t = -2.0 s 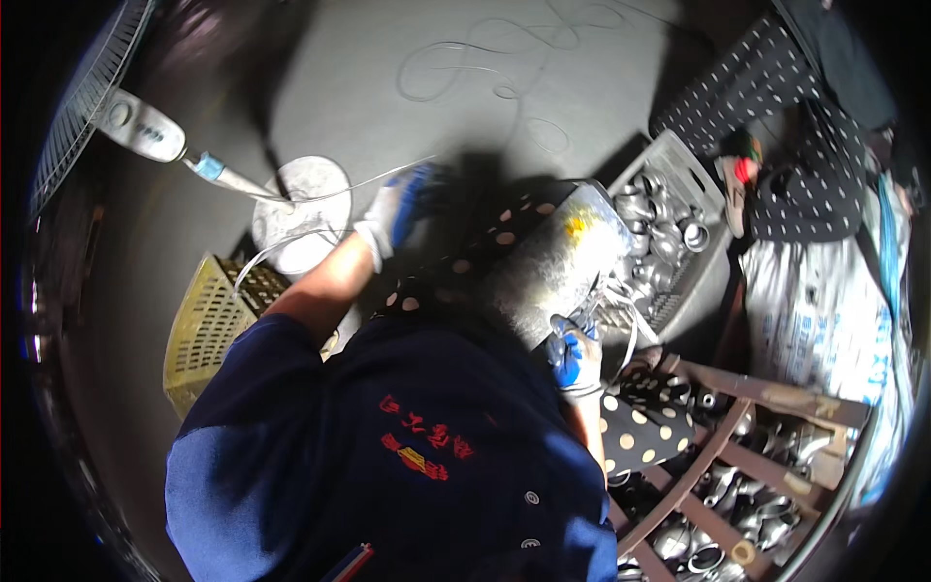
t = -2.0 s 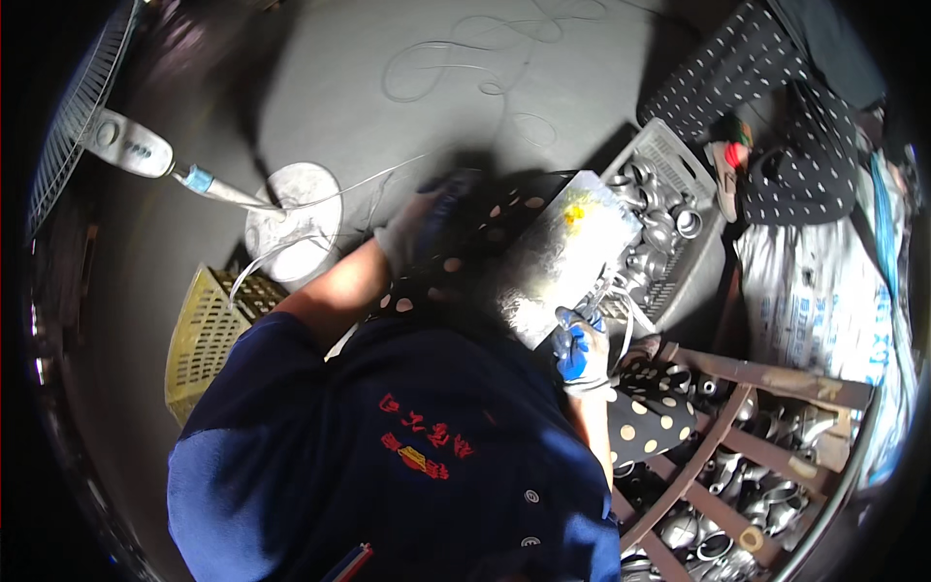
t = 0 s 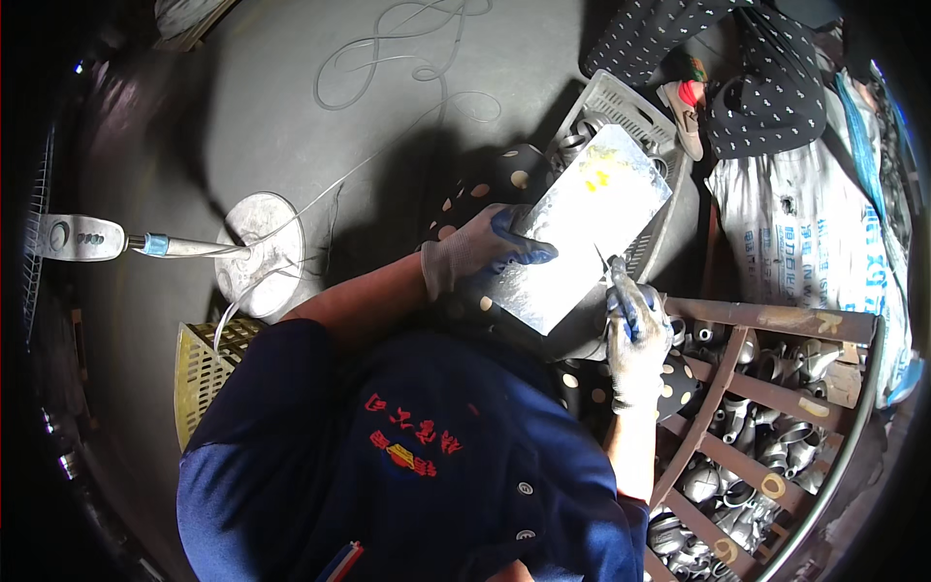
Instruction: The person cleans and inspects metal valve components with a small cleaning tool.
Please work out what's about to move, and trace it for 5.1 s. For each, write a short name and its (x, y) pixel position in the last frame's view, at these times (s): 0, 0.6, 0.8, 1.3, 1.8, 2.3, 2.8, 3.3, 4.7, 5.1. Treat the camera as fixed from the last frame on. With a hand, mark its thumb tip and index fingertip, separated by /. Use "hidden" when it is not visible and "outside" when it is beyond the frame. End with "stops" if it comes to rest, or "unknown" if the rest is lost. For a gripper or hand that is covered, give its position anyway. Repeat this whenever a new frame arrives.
rectangular metal plate with yellow paste: (576, 228) (573, 234) (571, 233) (570, 239) (566, 237) (564, 240) (562, 239) (562, 236) (538, 249) (540, 247)
thin metal scraper tool: (610, 274) (605, 277) (622, 258) (624, 252) (607, 245) (602, 232) (600, 239) (610, 247) (588, 258) (594, 256)
left hand: (552, 255)/(556, 238) (549, 256)/(555, 239) (545, 256)/(552, 240) (542, 263)/(548, 246) (546, 259)/(550, 248) (543, 271)/(542, 248) (543, 268)/(544, 249) (544, 263)/(545, 247) (530, 260)/(529, 255) (532, 255)/(531, 256)
right hand: (619, 302)/(621, 274) (627, 324)/(617, 297) (635, 305)/(632, 277) (631, 283)/(630, 259) (621, 287)/(622, 265) (614, 271)/(616, 251) (614, 270)/(613, 251) (625, 287)/(623, 266) (603, 275)/(600, 261) (601, 273)/(599, 258)

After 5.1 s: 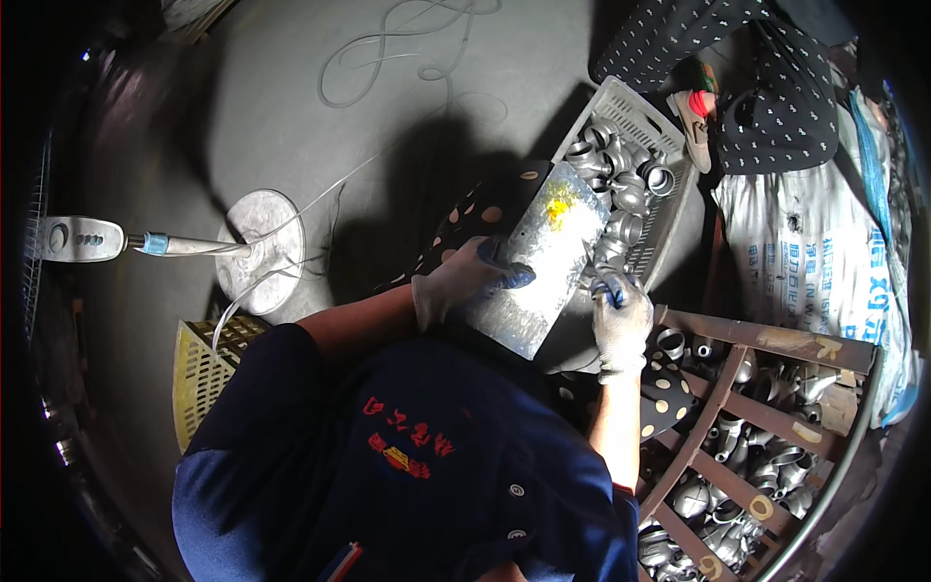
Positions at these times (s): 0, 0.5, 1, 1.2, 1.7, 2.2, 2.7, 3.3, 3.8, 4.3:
rectangular metal plate with yellow paste: (541, 259) (539, 262) (535, 262) (541, 261) (579, 262) (578, 274) (595, 267) (594, 278) (595, 283) (593, 287)
thin metal scraper tool: (595, 272) (584, 271) (588, 294) (589, 280) (620, 284) (618, 296) (640, 286) (636, 292) (641, 293) (644, 296)
left hand: (532, 270)/(531, 270) (523, 280)/(528, 270) (516, 276)/(511, 269) (523, 279)/(529, 265) (552, 282)/(559, 269) (551, 297)/(558, 278) (560, 295)/(569, 271) (561, 299)/(568, 282) (567, 303)/(573, 288) (566, 307)/(571, 293)
right hand: (601, 289)/(600, 273) (598, 297)/(595, 282) (589, 289)/(594, 271) (585, 296)/(588, 275) (618, 309)/(624, 288) (619, 322)/(626, 308) (643, 327)/(647, 306) (644, 328)/(648, 310) stops

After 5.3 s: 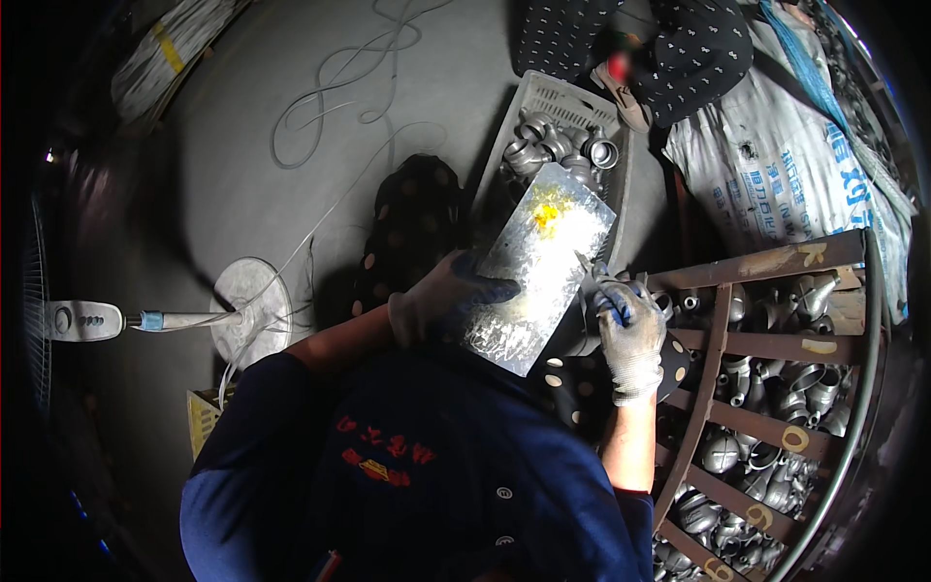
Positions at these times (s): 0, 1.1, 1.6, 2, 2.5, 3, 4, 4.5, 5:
rectangular metal plate with yellow paste: (537, 268) (534, 267) (534, 231) (616, 240) (609, 255) (615, 242) stops
thin metal scraper tool: (589, 271) (592, 284) (646, 277) (648, 283) (638, 287) (622, 292) (588, 292) (594, 285) (666, 250)
silver cast metal valve body: (599, 151) (599, 151) (599, 151) (599, 151) (599, 151) (599, 151) (599, 159) (586, 120) (589, 210)
left hand: (515, 289)/(519, 284) (511, 288)/(515, 283) (511, 243)/(520, 234) (601, 246)/(611, 238) (563, 277)/(563, 251) (527, 311)/(539, 288) (580, 176)/(585, 168) (578, 131)/(579, 122) (577, 196)/(582, 193)
right hand: (605, 306)/(602, 287) (610, 312)/(606, 296) (635, 304)/(629, 289) (617, 302)/(620, 286) (614, 296)/(616, 293) (606, 298)/(605, 297) (589, 297)/(582, 289) (593, 292)/(590, 281) (634, 258)/(642, 237)

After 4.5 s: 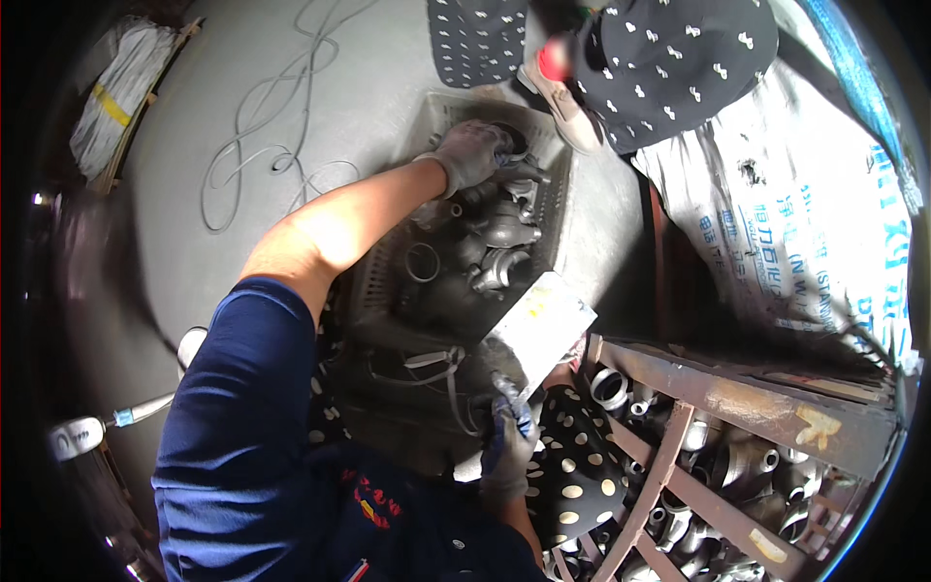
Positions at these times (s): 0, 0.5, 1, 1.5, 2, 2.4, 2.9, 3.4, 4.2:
thin metal scraper tool: (506, 393) (577, 399) (546, 458) (465, 490) (435, 466) (490, 503) (425, 471) (410, 453) (399, 460)
silver cast metal valve body: (506, 150) (419, 393) (386, 501) (369, 512) (353, 525) (311, 490) (315, 475) (298, 480) (296, 480)
left hand: (499, 165)/(503, 150) (428, 340)/(440, 329) (397, 450)/(416, 435) (384, 462)/(400, 430) (381, 499)/(411, 500) (342, 466)/(375, 443) (356, 462)/(372, 450) (353, 472)/(369, 468) (351, 465)/(370, 473)
right hand: (501, 404)/(502, 386) (524, 412)/(547, 372) (487, 461)/(500, 440) (426, 496)/(432, 475) (404, 484)/(407, 451) (447, 536)/(494, 472) (426, 506)/(431, 477) (420, 500)/(424, 479) (418, 499)/(417, 481)

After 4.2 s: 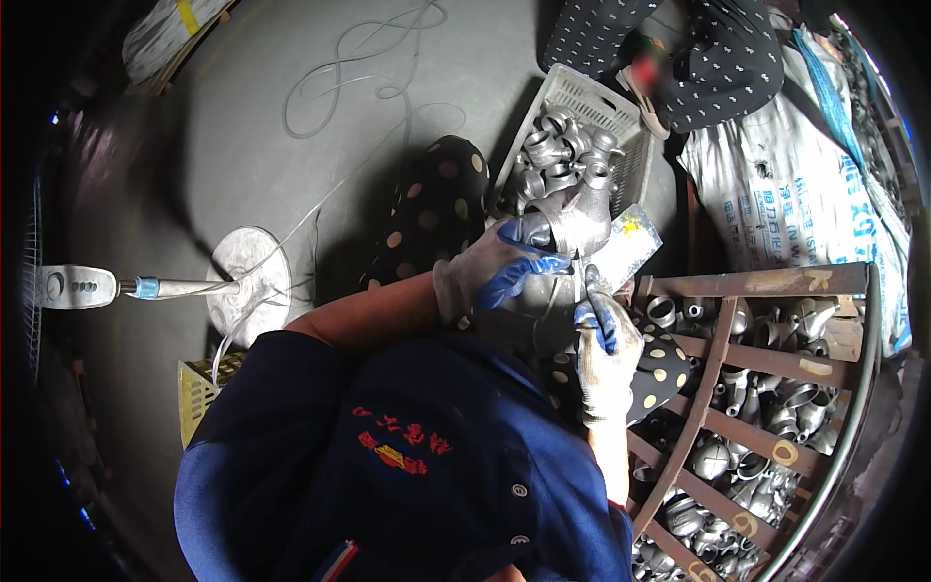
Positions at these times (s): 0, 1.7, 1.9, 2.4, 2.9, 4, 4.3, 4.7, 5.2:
thin metal scraper tool: (580, 276) (667, 254) (673, 261) (700, 275) (696, 282) (687, 283) hidden hidden hidden
silver cast metal valve body: (577, 221) (578, 279) (581, 282) (602, 281) (601, 260) (589, 252) (879, 451) (883, 429) (608, 83)
left hand: (556, 265)/(585, 261) (563, 288)/(578, 266) (571, 295)/(589, 267) (570, 315)/(595, 282) (544, 230)/(565, 226) (572, 270)/(602, 252) unknown
right hand: (588, 318)/(591, 297) (633, 276)/(643, 247) (627, 278)/(639, 249) (653, 280)/(656, 257) (658, 279)/(654, 264) (644, 287)/(645, 272) (631, 280)/(623, 266) (641, 287)/(637, 271) (626, 275)/(628, 257)

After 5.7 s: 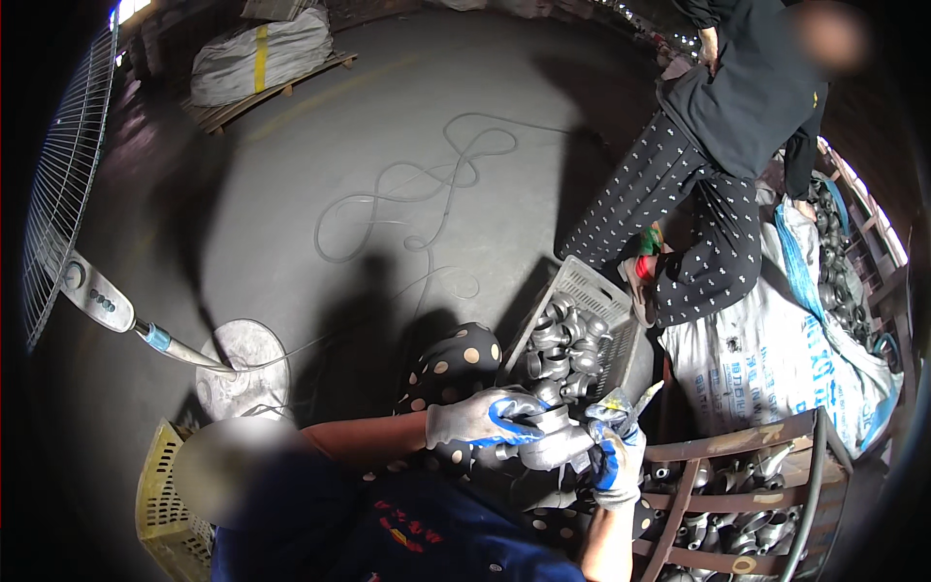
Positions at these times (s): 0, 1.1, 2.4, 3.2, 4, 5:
thin metal scraper tool: (642, 404) (591, 432) (575, 451) (576, 454) (582, 454) (608, 411)
silver cast metal valve body: (557, 441) (556, 402) (563, 413) (563, 414) (565, 415) (571, 431)
left hand: (533, 438)/(551, 415) (536, 412)/(553, 399) (549, 427)/(557, 424) (552, 422)/(560, 421) (552, 424)/(562, 424) (560, 449)/(571, 440)
right hand: (602, 426)/(598, 414) (590, 470)/(596, 449) (588, 475)/(578, 456) (590, 489)/(592, 470) (595, 486)/(596, 472) (590, 434)/(594, 417)

